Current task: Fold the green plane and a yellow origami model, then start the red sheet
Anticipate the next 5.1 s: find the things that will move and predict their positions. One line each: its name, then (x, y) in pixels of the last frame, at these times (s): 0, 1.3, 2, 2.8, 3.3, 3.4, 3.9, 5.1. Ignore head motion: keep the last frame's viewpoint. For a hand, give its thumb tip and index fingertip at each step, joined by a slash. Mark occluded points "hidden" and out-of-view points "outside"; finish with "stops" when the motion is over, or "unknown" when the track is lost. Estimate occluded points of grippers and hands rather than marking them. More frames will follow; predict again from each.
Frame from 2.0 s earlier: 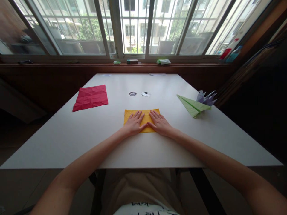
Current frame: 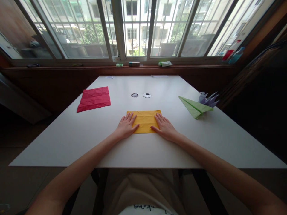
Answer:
yellow origami paper: (144, 122) (144, 130) (144, 134) stops
left hand: (139, 124)/(136, 116) (137, 124)/(141, 123) (143, 134)/(142, 129) (144, 137)/(146, 126) (144, 137)/(145, 125) (144, 137)/(145, 125) (145, 136)/(146, 125) (141, 130)/(142, 125)
right hand: (151, 126)/(154, 116) (151, 128)/(146, 127) (153, 125)/(152, 118) (152, 125)/(157, 122) (153, 125)/(157, 121) (155, 124)/(157, 118) (154, 124)/(151, 121) (149, 134)/(145, 137)

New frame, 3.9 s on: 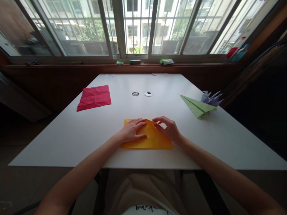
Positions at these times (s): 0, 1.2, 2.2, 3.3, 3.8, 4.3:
left hand: (147, 136)/(148, 124) (143, 130)/(144, 125) (143, 130)/(147, 125) (143, 128)/(144, 125) (142, 128)/(144, 124) (139, 126)/(142, 125)
right hand: (156, 124)/(153, 121) (151, 134)/(147, 138) (152, 139)/(146, 138) stops

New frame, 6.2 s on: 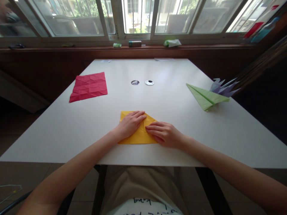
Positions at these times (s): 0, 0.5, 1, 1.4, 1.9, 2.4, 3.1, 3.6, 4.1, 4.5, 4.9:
yellow origami paper: (143, 128) (145, 129) (146, 128) (146, 129) (147, 129) (146, 128) (144, 118) (140, 111) (140, 111) (139, 111) (138, 107)
left hand: (142, 121)/(146, 118) (147, 126)/(147, 119) (147, 126)/(147, 118) (147, 126)/(147, 118) (147, 126)/(147, 119) (147, 125)/(147, 118) (144, 117)/(146, 110) (135, 106)/(132, 98) (134, 107)/(129, 101) (134, 107)/(129, 102) (132, 98)/(128, 99)
right hand: (153, 133)/(146, 133) (156, 125)/(151, 126) (148, 116)/(152, 112) (159, 125)/(163, 118) (167, 132)/(169, 123) (168, 131)/(170, 123) (151, 112)/(145, 110) (147, 110)/(144, 104) (149, 110)/(144, 108) (149, 110)/(144, 109) (146, 113)/(143, 106)

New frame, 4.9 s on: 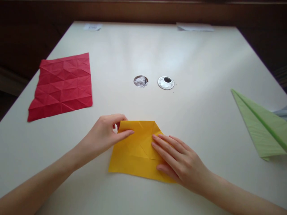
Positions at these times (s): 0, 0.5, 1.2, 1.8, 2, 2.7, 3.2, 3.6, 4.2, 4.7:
yellow origami paper: (143, 152) (152, 153) (152, 151) (152, 151) (152, 151) (153, 156) (153, 161) (152, 163) (151, 166) (151, 166)
left hand: (133, 131)/(125, 131) (140, 145)/(151, 137) (141, 155)/(151, 150) (141, 155)/(150, 150) (142, 156)/(150, 151) (144, 163)/(153, 156) (147, 168)/(154, 161) (146, 157)/(153, 148) (146, 154)/(153, 144) (145, 153)/(152, 145)
right hand: (158, 164)/(153, 145) (157, 164)/(151, 141) (161, 160)/(154, 149) (162, 159)/(154, 148) (161, 159)/(154, 148) (163, 160)/(155, 152) (162, 159)/(155, 152) (163, 163)/(154, 153) stops

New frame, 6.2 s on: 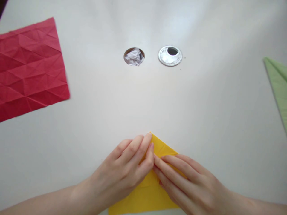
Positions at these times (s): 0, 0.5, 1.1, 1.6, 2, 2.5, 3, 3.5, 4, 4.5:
yellow origami paper: (150, 179) (150, 176) (152, 163) (152, 164) (152, 164) (153, 164) (155, 154) (153, 149) stops
left hand: (144, 162)/(151, 148) (145, 155)/(153, 144) (147, 156)/(153, 132) (138, 162)/(144, 142) (123, 180)/(132, 161) (105, 199)/(116, 183) (143, 168)/(158, 142) (111, 168)/(127, 151) (102, 168)/(120, 156) (128, 159)/(145, 146)
right hand: (173, 183)/(160, 177) (172, 175)/(155, 165) (168, 159)/(154, 148) (168, 158)/(155, 148) (167, 157)/(154, 148) (167, 158)/(155, 148) (167, 150)/(156, 140) (169, 144)/(155, 135) stops

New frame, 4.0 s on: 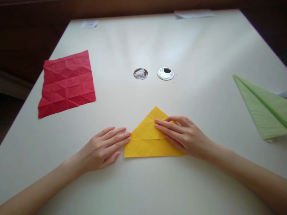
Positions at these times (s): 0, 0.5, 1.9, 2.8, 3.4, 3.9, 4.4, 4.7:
yellow origami paper: (155, 137) (155, 136) (156, 136) (158, 135) (158, 135) (158, 135) (160, 140) (160, 141)
left hand: (118, 149)/(131, 140) (137, 142)/(149, 134) (149, 144)/(156, 137) (150, 145)/(158, 136) (149, 145)/(158, 136) (150, 145)/(158, 136) (150, 149)/(159, 141) (151, 148)/(160, 134)
right hand: (167, 134)/(156, 126) (167, 134)/(157, 126) (164, 134)/(156, 127) (171, 139)/(162, 135) (172, 139)/(162, 137) (172, 140)/(162, 136) (171, 138)/(162, 133) (170, 138)/(162, 133)

